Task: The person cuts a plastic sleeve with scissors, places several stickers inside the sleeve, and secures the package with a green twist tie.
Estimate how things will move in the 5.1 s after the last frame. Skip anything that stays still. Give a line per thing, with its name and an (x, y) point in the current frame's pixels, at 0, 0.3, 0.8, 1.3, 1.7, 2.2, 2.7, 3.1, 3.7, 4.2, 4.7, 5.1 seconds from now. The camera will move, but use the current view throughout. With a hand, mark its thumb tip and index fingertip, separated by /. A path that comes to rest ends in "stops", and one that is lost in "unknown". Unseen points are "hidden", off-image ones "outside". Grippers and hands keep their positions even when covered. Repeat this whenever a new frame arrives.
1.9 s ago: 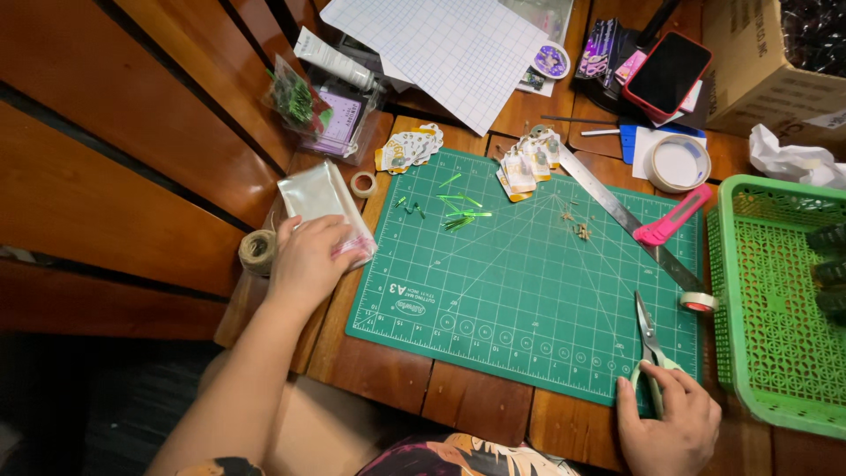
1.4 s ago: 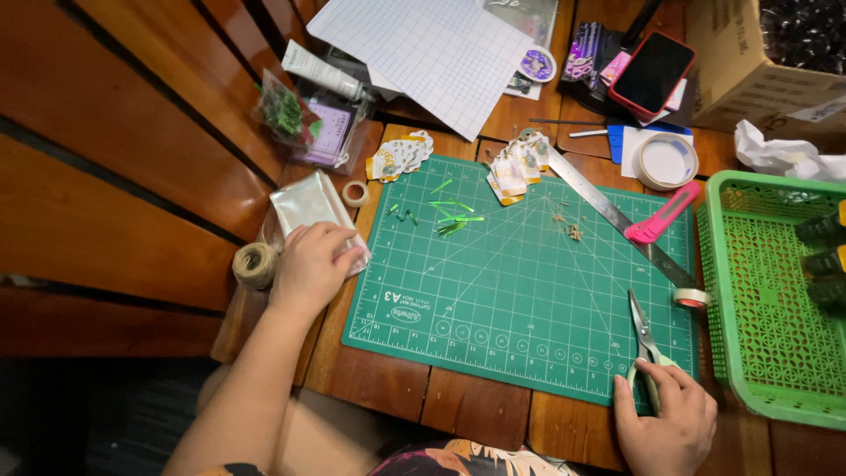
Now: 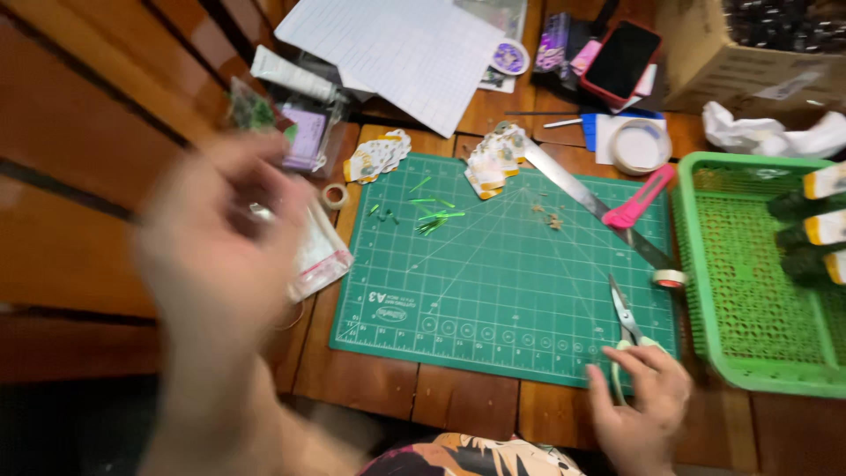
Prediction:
clear plastic sleeve: (264, 218) (526, 352) (551, 304) (544, 294) (549, 306) (508, 294) (503, 285) (506, 287) (510, 286) (514, 285) (524, 287) (524, 288)
left hand: (294, 178)/(281, 144) (559, 330)/(566, 316) (531, 346)/(524, 268) (527, 311)/(510, 299) (532, 333)/(522, 300) (452, 295)/(451, 281) (504, 311)/(501, 280) (504, 316)/(495, 275) (504, 317)/(495, 274) (508, 317)/(497, 274) (506, 303)/(499, 273) (510, 294)/(499, 279)
right hand: (591, 365)/(608, 350) (505, 431)/(577, 320) (587, 283)/(593, 230) (568, 272)/(561, 226) (567, 280)/(549, 242) (598, 288)/(605, 264) (588, 297)/(603, 289) (598, 295)/(612, 289) (605, 297)/(619, 291) (614, 300)/(634, 288) (642, 373)/(649, 350) (611, 332)/(630, 307)

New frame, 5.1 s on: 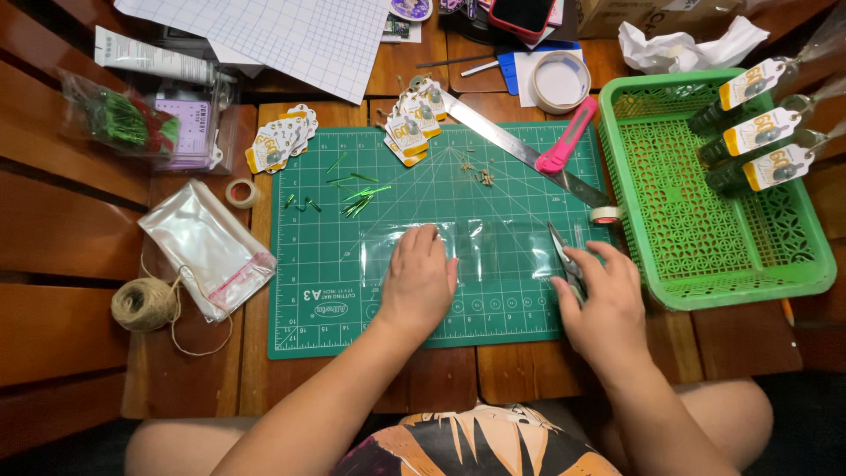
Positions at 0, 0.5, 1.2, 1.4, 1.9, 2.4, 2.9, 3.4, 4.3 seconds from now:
scissors with pale green handles: (570, 268) (582, 289) stops
left hand: (452, 260)/(439, 246) (470, 263)/(485, 254) (466, 256)/(487, 251) (466, 257)/(492, 242) (495, 276)/(495, 236) (494, 274)/(496, 236) (494, 275)/(495, 237) (494, 276)/(494, 236) (487, 284)/(498, 239)
right hand: (555, 279)/(569, 251) (564, 260)/(564, 240) (569, 245)/(555, 228) (577, 255)/(565, 231) (546, 262)/(554, 232) (496, 295)/(496, 283) (482, 305)/(476, 303) (482, 307)/(478, 303) (360, 278)/(368, 243)

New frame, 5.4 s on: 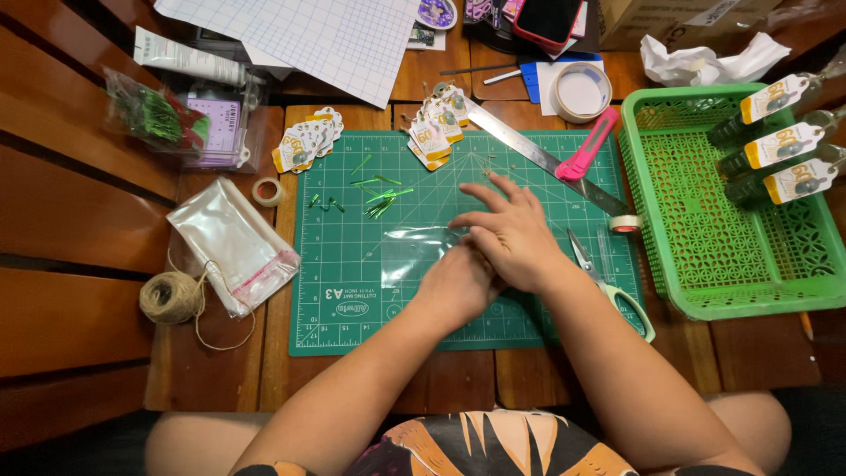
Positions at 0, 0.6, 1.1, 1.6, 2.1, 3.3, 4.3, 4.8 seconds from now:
scissors with pale green handles: (601, 286) (601, 286) (601, 286) (601, 286) (601, 286) (610, 295) (612, 347) (597, 341)
clear plastic sleeve: (456, 255) (461, 255) (478, 254) (484, 256) stops
left hand: (514, 277)/(498, 254) (516, 283)/(504, 255) (514, 282)/(515, 242) (515, 281)/(516, 242) (514, 274)/(522, 249) (536, 275)/(531, 230) stops
right hand: (479, 236)/(453, 230) (492, 213)/(472, 227) (527, 208)/(501, 215) (558, 216)/(529, 210) (552, 226)/(528, 220) (606, 347)/(614, 302) (622, 348)/(565, 356) (596, 348)/(560, 350)

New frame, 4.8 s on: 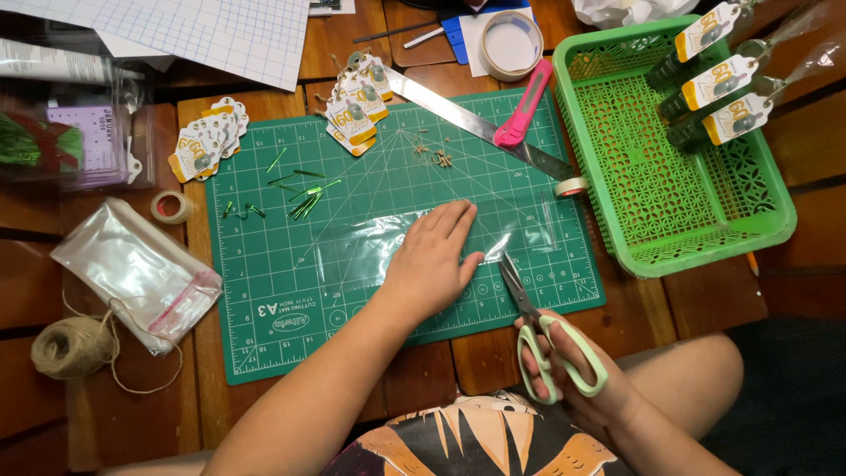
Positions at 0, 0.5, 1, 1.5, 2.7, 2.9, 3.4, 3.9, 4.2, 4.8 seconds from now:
scissors with pale green handles: (539, 328) (529, 318) (526, 316) (526, 315) (525, 312) (524, 309) (523, 305) (522, 302) (523, 293) (521, 283)
right hand: (549, 323)/(516, 327) (523, 324)/(516, 322) (518, 319)/(511, 322) (514, 318)/(508, 323) (514, 310)/(506, 323) (513, 304)/(504, 320) (516, 299)/(504, 320) (512, 293)/(505, 317) (516, 279)/(509, 316) (512, 269)/(505, 305)

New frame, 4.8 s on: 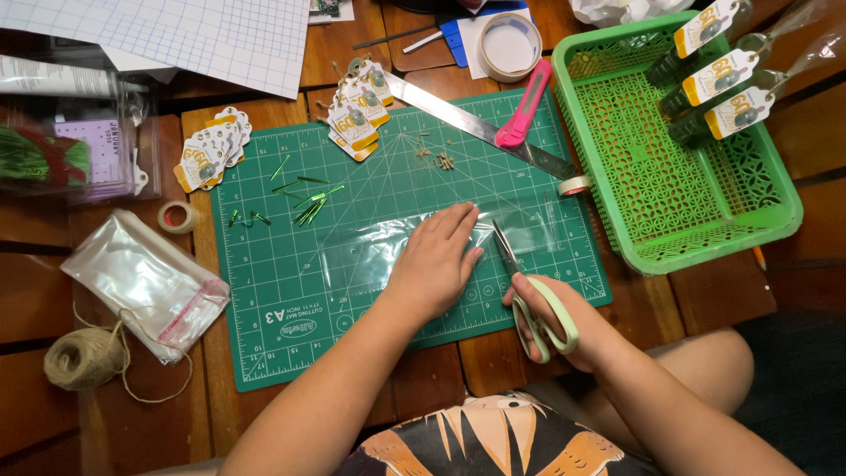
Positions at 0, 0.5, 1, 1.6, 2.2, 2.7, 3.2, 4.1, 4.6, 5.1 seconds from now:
scissors with pale green handles: (524, 284) (522, 280) (521, 274) (519, 269) (519, 265) (517, 263) (516, 265) (456, 326) (471, 317) (471, 317)
clear plastic sleeve: (430, 247) (428, 248) (427, 248) (424, 249) (417, 251) (406, 254) (404, 253) stops
left hand: (479, 251)/(475, 214) (480, 251)/(475, 214) (480, 251)/(475, 213) (480, 252)/(475, 213) (480, 254)/(474, 214) (480, 252)/(474, 213) (481, 252)/(474, 213) (418, 207)/(427, 181) (457, 248)/(475, 241) (463, 260)/(474, 250)
right hand: (514, 271)/(509, 307) (512, 263)/(505, 301) (510, 258)/(505, 296) (506, 253)/(504, 293) (505, 248)/(503, 289) (502, 249)/(502, 285) (500, 255)/(502, 288) (468, 345)/(457, 315) (553, 254)/(510, 228) (546, 230)/(530, 238)

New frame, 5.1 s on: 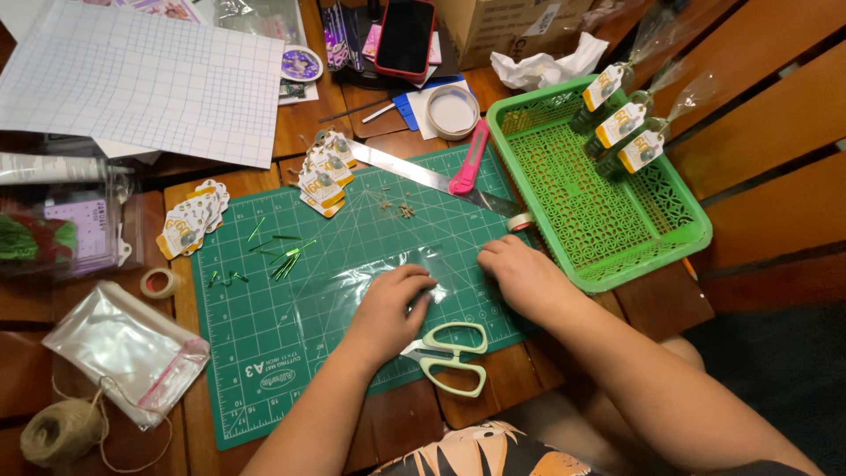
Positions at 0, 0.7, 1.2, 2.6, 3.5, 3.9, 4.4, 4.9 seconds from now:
clear plastic sleeve: (370, 291) (370, 295) (368, 294) (369, 289) (367, 292) (367, 293) (361, 296) (355, 303)
small clear plastic offcut: (492, 260) (529, 119) outside (670, 15) hidden hidden hidden hidden
large clear plastic bag: hidden outside outside outside outside outside outside (527, 154)
left hand: (426, 296)/(435, 286) (427, 294)/(433, 284) (425, 294)/(431, 284) (427, 291)/(433, 282) (428, 295)/(434, 286) (428, 296)/(434, 287) (426, 298)/(433, 287) (415, 284)/(421, 273)
right hand: (498, 263)/(485, 271) (519, 105)/(524, 100) outside outside outside (590, 8)/(612, 9) outside (602, 110)/(615, 83)

